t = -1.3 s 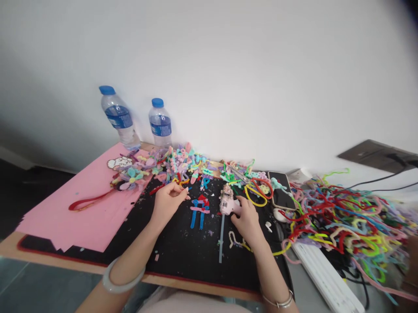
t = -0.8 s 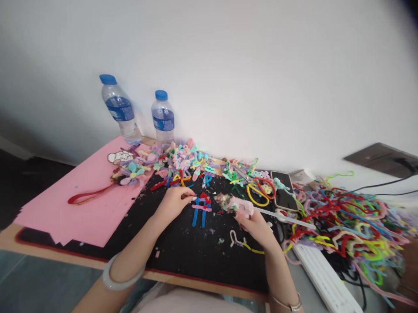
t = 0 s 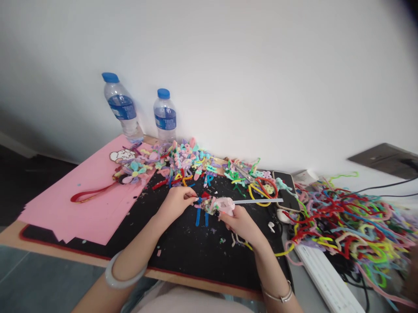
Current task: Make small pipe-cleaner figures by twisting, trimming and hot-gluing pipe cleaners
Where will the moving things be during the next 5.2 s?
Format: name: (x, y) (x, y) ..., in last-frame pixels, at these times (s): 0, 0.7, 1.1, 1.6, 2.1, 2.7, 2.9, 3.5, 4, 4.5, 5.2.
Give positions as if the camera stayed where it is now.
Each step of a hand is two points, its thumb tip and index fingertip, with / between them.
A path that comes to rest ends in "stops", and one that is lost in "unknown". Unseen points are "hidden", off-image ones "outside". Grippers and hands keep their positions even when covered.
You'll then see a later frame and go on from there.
pink hot glue gun: (221, 205) (221, 205) (220, 209) (240, 203) (229, 203) (242, 209) stops
left hand: (198, 198)/(198, 198) (197, 199)/(198, 199) (199, 200)/(199, 201) (199, 198)/(200, 199) (199, 191)/(200, 183) (205, 196)/(206, 183) (205, 196)/(205, 182) (202, 190)/(204, 182) (205, 194)/(205, 184) (205, 195)/(204, 184) (194, 205)/(195, 204)
right hand: (221, 214)/(226, 222) (221, 213)/(226, 223) (220, 216)/(222, 222) (235, 209)/(232, 211) (238, 211)/(237, 195) (211, 200)/(207, 199) (210, 199)/(206, 200) (212, 196)/(208, 198) (211, 196)/(206, 195) (209, 196)/(205, 199) (206, 200)/(203, 206)

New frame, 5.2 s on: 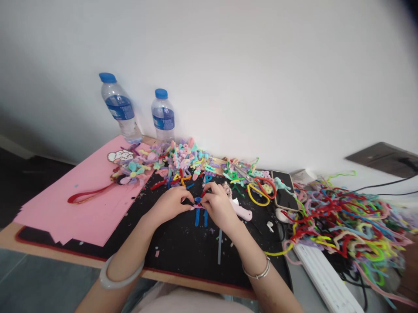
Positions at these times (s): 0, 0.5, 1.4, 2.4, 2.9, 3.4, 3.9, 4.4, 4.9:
left hand: (192, 205)/(193, 204) (194, 206)/(194, 206) (194, 205)/(195, 206) (195, 205)/(195, 206) (186, 187)/(187, 184) (186, 184)/(186, 183) (195, 190)/(194, 194) (191, 187)/(190, 190) (188, 184)/(188, 183)
right hand: (204, 200)/(202, 206) (202, 201)/(201, 207) (201, 204)/(198, 206) (202, 204)/(199, 206) (240, 195)/(236, 200) (247, 197)/(244, 203) (260, 195)/(256, 195) (258, 195)/(256, 195) (299, 242)/(295, 246)

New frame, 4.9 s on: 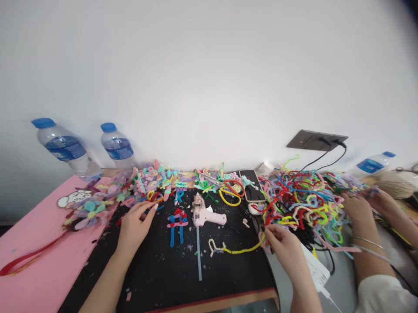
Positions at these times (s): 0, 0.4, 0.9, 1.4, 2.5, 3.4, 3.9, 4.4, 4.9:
light blue pipe cleaner: hidden hidden hidden hidden (216, 201) (168, 193) (173, 182) (191, 193) (218, 222)
darker blue pipe cleaner: hidden hidden hidden hidden (243, 198) (259, 168) (252, 211) stops
left hand: (155, 207)/(156, 206) (152, 207)/(154, 207) (153, 207)/(155, 208) (154, 207)/(156, 209) (198, 207)/(198, 210) (165, 198)/(167, 203) (178, 193)/(176, 201) (163, 189)/(166, 192) (181, 205)/(186, 210)
right hand: (263, 229)/(263, 233) (300, 217)/(301, 212) (300, 206)/(302, 208) (300, 203)/(300, 203) (192, 224)/(182, 229) (268, 178)/(260, 180) (194, 206)/(192, 212) (205, 205)/(203, 197) (194, 212)/(198, 218)

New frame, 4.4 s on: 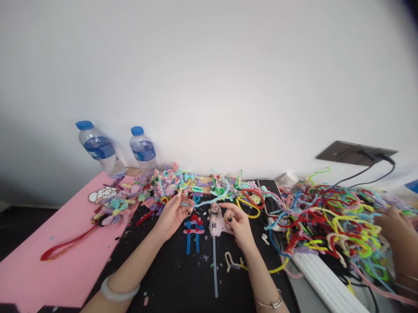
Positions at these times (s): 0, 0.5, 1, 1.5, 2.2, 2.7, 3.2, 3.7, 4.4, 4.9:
light blue pipe cleaner: (210, 201) (240, 237) (239, 242) (242, 234) (242, 234) (212, 227) (187, 262) (186, 257) (183, 257) (193, 256)
scissors with red and yellow handles: (242, 197) (242, 197) (242, 197) (242, 197) (242, 197) (242, 197) (242, 197) (241, 196) (229, 213) (218, 229)
left hand: (183, 194)/(185, 197) (201, 213)/(205, 219) (195, 211)/(199, 206) (200, 215)/(204, 218) (207, 224)/(207, 231) (179, 205)/(179, 210) (195, 214)/(194, 217) (196, 213)/(197, 215) (188, 214)/(187, 222) (187, 214)/(186, 221)
right hand: (225, 216)/(222, 207) (213, 222)/(217, 229) (215, 222)/(218, 229) (211, 225)/(215, 220) (211, 224)/(211, 233) (234, 218)/(223, 224) (250, 211)/(246, 202) (251, 207)/(250, 198) (231, 220)/(234, 217) (220, 235)/(224, 236)

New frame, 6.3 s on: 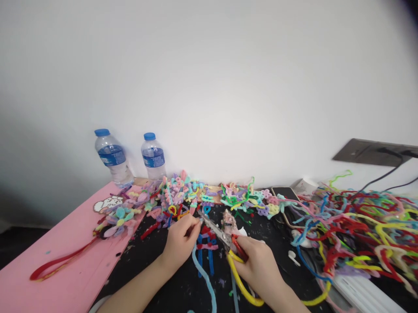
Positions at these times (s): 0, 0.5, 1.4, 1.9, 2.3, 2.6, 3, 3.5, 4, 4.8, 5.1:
light blue pipe cleaner: (206, 277) (193, 281) (243, 245) (272, 303) (272, 310) (253, 301) (243, 294) (239, 297) (262, 310) (263, 312) outside
scissors with red and yellow handles: (230, 246) (244, 228) (256, 214) stops
left hand: (197, 222)/(196, 233) (197, 213)/(194, 221) (206, 219)/(199, 224) (215, 235)/(216, 241) (212, 236)/(218, 237) (214, 242)/(223, 242) (215, 243)/(222, 245) (214, 245)/(214, 254) (220, 241)/(220, 259) (223, 245)/(217, 264) (220, 243)/(214, 261)
right hand: (234, 251)/(242, 258) (245, 235)/(248, 235) (232, 242)/(236, 234) (231, 242)/(234, 257) (233, 242)/(234, 255) (230, 243)/(227, 244) (229, 244)/(225, 248) (225, 247)/(223, 254) (228, 247)/(229, 259) (227, 250)/(227, 268) (227, 250)/(226, 267)

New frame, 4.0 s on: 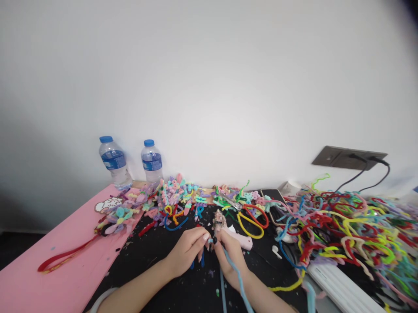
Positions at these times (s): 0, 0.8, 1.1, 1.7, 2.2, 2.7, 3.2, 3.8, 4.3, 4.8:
light blue pipe cleaner: (242, 289) (242, 291) (271, 290) (263, 258) (266, 285) (269, 281) (262, 262) (265, 291) (268, 280) (263, 272)
left hand: (209, 233)/(209, 250) (212, 237)/(207, 254) (210, 236)/(204, 252) (209, 233)/(201, 247) (209, 239)/(203, 251) (212, 235)/(205, 249) (211, 235)/(202, 247) (209, 238)/(201, 251) (210, 231)/(206, 249) (210, 232)/(200, 244)
right hand: (217, 239)/(217, 250) (215, 242)/(215, 257) (216, 242)/(215, 257) (217, 240)/(219, 255) (216, 244)/(219, 256) (216, 244)/(217, 257) (217, 243)/(219, 258) (216, 243)/(220, 259) (217, 242)/(217, 257) (219, 242)/(222, 257)

